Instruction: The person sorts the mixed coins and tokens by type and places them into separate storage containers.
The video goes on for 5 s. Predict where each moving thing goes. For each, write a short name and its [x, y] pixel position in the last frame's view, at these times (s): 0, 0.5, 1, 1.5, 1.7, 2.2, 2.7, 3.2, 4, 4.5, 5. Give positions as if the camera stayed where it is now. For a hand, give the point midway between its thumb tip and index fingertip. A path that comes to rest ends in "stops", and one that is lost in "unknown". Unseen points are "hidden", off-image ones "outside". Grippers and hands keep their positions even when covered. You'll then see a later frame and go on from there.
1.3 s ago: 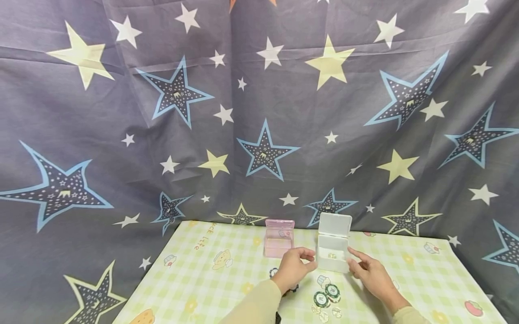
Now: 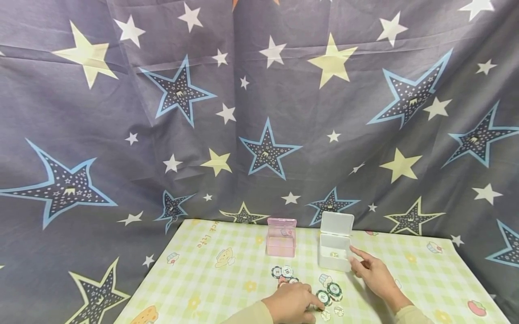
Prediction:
small gold coin: [315, 308] [308, 305] [302, 297] [302, 296] [304, 297] [306, 299] [303, 297] [301, 295] [308, 286] [320, 256] [326, 253]
left hand: [313, 312] [307, 309] [300, 300] [299, 295] [300, 295] [298, 299] [298, 300] [296, 300] [303, 286] [314, 255] [321, 249]

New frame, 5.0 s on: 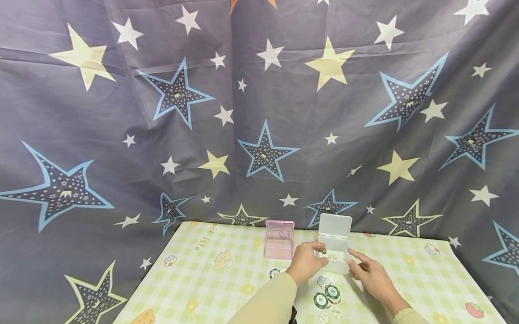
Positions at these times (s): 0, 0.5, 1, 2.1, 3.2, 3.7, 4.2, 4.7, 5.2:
small gold coin: [324, 318] [324, 318] [324, 318] [325, 318] [304, 305] [305, 303] [302, 300] [300, 296] [296, 299]
left hand: [319, 251] [319, 251] [317, 258] outside [297, 305] [295, 303] stops

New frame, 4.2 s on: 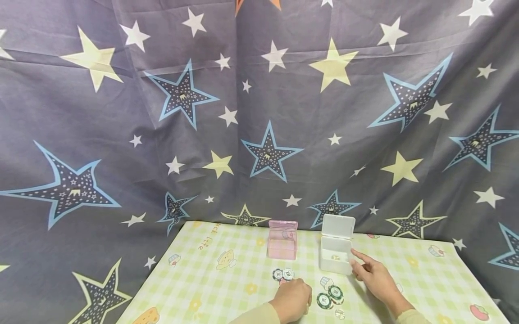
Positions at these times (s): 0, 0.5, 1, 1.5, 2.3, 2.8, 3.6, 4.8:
small gold coin: [305, 300] [303, 296] [300, 299] [310, 272] [325, 256] hidden hidden hidden
small gold coin: [340, 314] [340, 314] [340, 314] [340, 314] [340, 314] [340, 314] [340, 314] [323, 309]
left hand: [297, 305] [296, 301] [295, 302] [304, 270] [320, 253] [321, 253] [329, 280] [310, 315]

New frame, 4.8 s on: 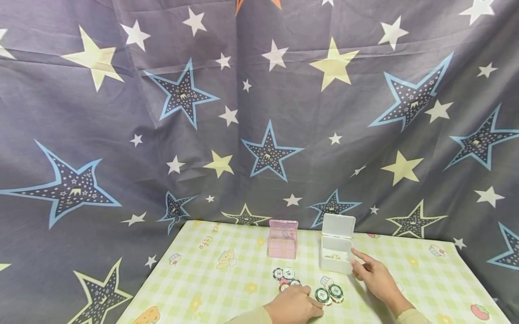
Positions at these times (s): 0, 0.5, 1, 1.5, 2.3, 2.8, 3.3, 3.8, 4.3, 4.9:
small gold coin: [323, 309] [307, 303] [309, 303] [307, 303] [301, 302] [300, 300] [314, 272] [327, 256] hidden hidden
left hand: [310, 314] [303, 303] [300, 302] [298, 304] [294, 307] [294, 304] [308, 271] [320, 255] [320, 256] [305, 272]

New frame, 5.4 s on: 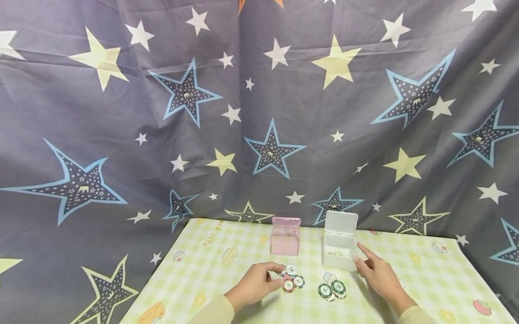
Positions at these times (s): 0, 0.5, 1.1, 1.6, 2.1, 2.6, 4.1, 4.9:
green and white poker chip: [338, 287] [338, 287] [338, 287] [335, 285] [337, 286] [338, 287] [337, 287] [318, 261]
left hand: [277, 274] [254, 262] [266, 245] stops
right hand: [349, 249] [345, 272] [321, 277] [325, 278] [327, 282] [327, 285] [329, 285] [314, 262]

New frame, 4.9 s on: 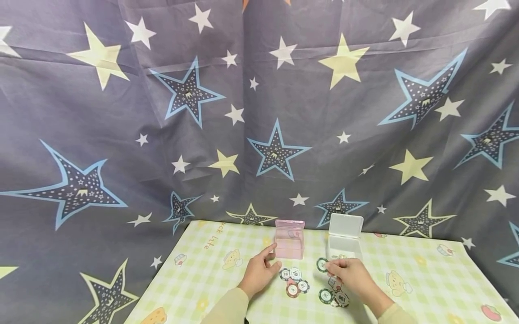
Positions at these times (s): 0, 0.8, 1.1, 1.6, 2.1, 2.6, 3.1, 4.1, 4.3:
green and white poker chip: [323, 265] [302, 244] [292, 247] stops
right hand: [319, 266] [299, 247] [301, 247] [313, 259] [320, 292] [315, 296] stops

